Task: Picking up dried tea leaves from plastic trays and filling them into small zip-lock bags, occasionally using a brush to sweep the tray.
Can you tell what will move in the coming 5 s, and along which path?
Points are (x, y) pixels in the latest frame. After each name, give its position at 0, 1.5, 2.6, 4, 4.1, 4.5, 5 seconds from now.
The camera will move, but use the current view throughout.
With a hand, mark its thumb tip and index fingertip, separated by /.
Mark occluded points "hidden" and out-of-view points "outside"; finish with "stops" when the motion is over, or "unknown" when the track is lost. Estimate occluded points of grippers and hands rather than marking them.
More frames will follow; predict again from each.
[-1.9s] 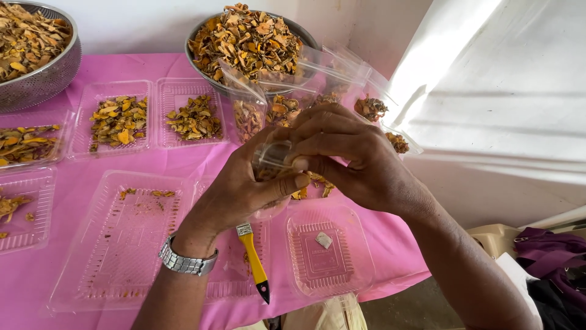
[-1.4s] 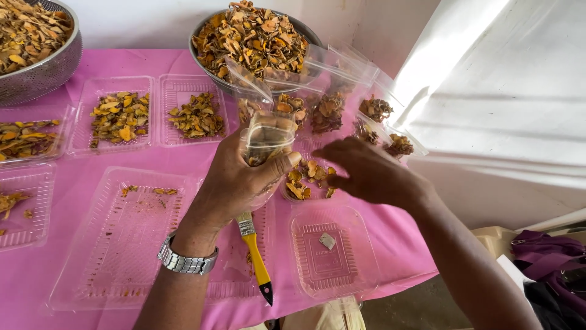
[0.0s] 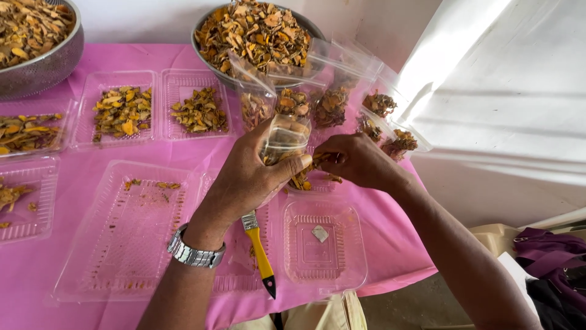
small clear zip-lock bag of dried leaves: (285, 147) (283, 141) (295, 150) (292, 148) (296, 149) (300, 156) (291, 159)
left hand: (311, 158)/(307, 132) (309, 151)/(301, 123) (321, 165)/(314, 141) (314, 163)/(312, 136) (315, 165)/(313, 138) (319, 175)/(320, 153) (314, 166)/(317, 140)
right hand: (317, 163)/(313, 155) (329, 179)/(327, 164) (331, 124)/(317, 115) (331, 150)/(322, 149) (339, 134)/(330, 130) (319, 138)/(310, 129) (295, 168)/(288, 153)

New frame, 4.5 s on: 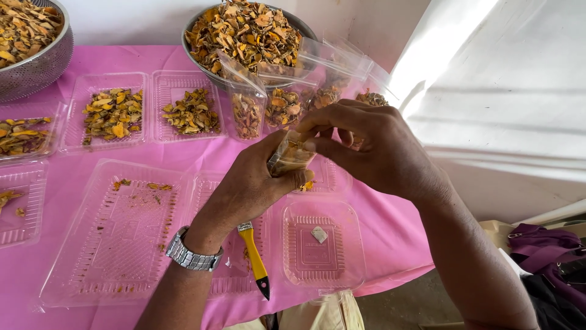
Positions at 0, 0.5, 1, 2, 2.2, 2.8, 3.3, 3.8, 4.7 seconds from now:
small clear zip-lock bag of dried leaves: (290, 156) (282, 159) (274, 146) (278, 147) (282, 151) (289, 155) (289, 161) (281, 160) (270, 148)
left hand: (310, 175)/(311, 153) (305, 166)/(308, 140) (300, 155)/(295, 132) (300, 158)/(295, 134) (306, 164)/(301, 140) (308, 172)/(309, 140) (310, 178)/(313, 143) (312, 172)/(309, 149) (300, 154)/(292, 131)
right hand: (309, 138)/(299, 129) (285, 168)/(277, 154) (312, 151)/(305, 135) (317, 150)/(312, 138) (320, 130)/(316, 104) (311, 140)/(287, 127) (299, 145)/(289, 144) (299, 168)/(280, 155) (310, 142)/(299, 116)

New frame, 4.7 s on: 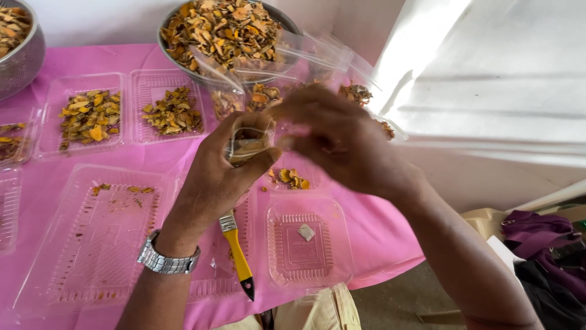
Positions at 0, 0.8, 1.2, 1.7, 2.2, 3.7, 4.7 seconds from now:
small clear zip-lock bag of dried leaves: (249, 147) (251, 143) (250, 142) (264, 152) (250, 141) stops
bunch of dried yellow-brown leaves: (292, 179) (296, 183) (299, 179) (269, 139) hidden hidden hidden
left hand: (279, 152)/(272, 128) (278, 148)/(269, 131) (276, 150)/(268, 131) (289, 164)/(285, 140) (280, 153)/(273, 129) (279, 148)/(270, 126) (282, 150)/(273, 132)
right hand: (287, 139)/(274, 112) (301, 183)/(285, 181) (303, 184)/(299, 179) (273, 139)/(269, 131) (297, 112)/(290, 109) (307, 194)/(303, 178) (291, 185)/(293, 184)

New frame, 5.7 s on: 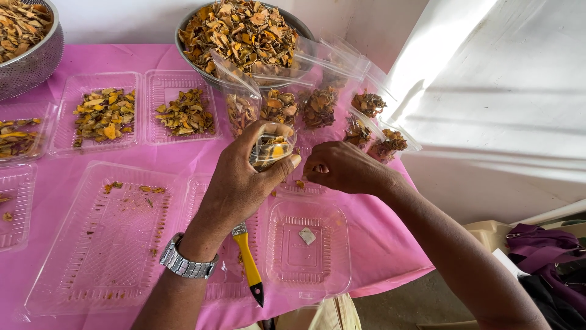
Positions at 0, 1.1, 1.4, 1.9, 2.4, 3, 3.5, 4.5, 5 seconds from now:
small clear zip-lock bag of dried leaves: (272, 149) (278, 155) (280, 158) stops
left hand: (297, 159)/(290, 140) (302, 167)/(295, 146) (304, 170)/(299, 149) stops
right hand: (306, 175)/(308, 177) (315, 126)/(310, 123) (290, 142)/(284, 137) (288, 142)/(288, 140) (305, 126)/(294, 121) (314, 155)/(305, 158) (312, 157)/(307, 160) (296, 164)/(299, 166) (297, 171)/(306, 176)

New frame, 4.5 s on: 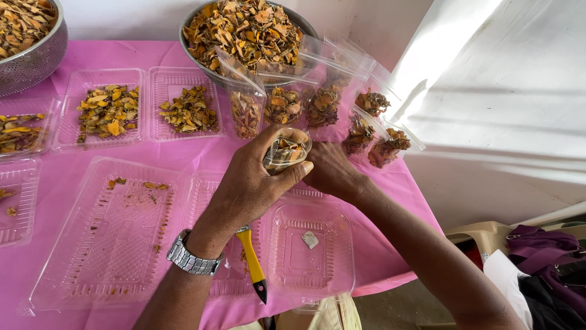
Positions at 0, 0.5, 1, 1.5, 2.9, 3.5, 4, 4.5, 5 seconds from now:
small clear zip-lock bag of dried leaves: (287, 153) (288, 153) (286, 152) (285, 152) (280, 160) (300, 187) (312, 250) (311, 286) (316, 285)
left hand: (310, 168)/(306, 146) (311, 167)/(306, 145) (311, 168)/(305, 146) (311, 167)/(305, 145) (308, 167)/(305, 154) (325, 204)/(320, 180) (336, 230)/(338, 200) (313, 238)/(334, 219) (319, 235)/(330, 238)
right hand: (299, 163)/(302, 164) (300, 170)/(309, 175) (286, 181)/(289, 173) (321, 140)/(321, 140) (281, 172)/(279, 168) (322, 164)/(322, 158) (328, 210)/(329, 200) (347, 259)/(343, 252) (337, 269)/(318, 240)

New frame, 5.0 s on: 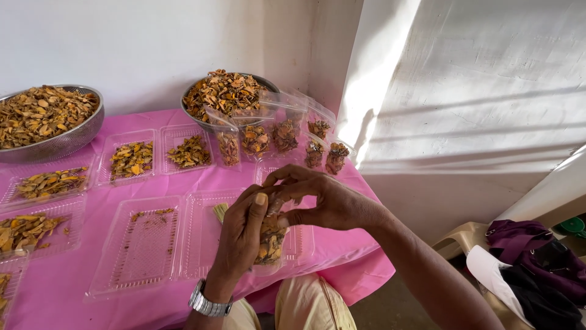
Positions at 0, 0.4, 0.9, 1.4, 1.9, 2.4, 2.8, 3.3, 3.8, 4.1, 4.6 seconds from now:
small clear zip-lock bag of dried leaves: (269, 236) (271, 238) (276, 237) (268, 241) (272, 245) (272, 250) (272, 250) (272, 250) (288, 223) (289, 223) (289, 242)
left hand: (264, 199)/(281, 210) (278, 221)/(284, 208) (277, 222)/(282, 216) (264, 220)/(266, 221) (269, 231)/(272, 231) (273, 238)/(275, 232) (269, 237)/(274, 230) (262, 228)/(267, 240) (240, 249)/(261, 243) (270, 263)/(269, 253) (264, 269)/(265, 260)
right hand: (281, 222)/(266, 205) (288, 210)/(283, 212) (286, 216)/(286, 216) (277, 231)/(274, 219) (280, 234)/(280, 231) (281, 234)/(280, 232) (281, 234)/(283, 233) (285, 232)/(283, 228) (314, 195)/(308, 196) (315, 198)/(311, 201) (333, 214)/(325, 205)

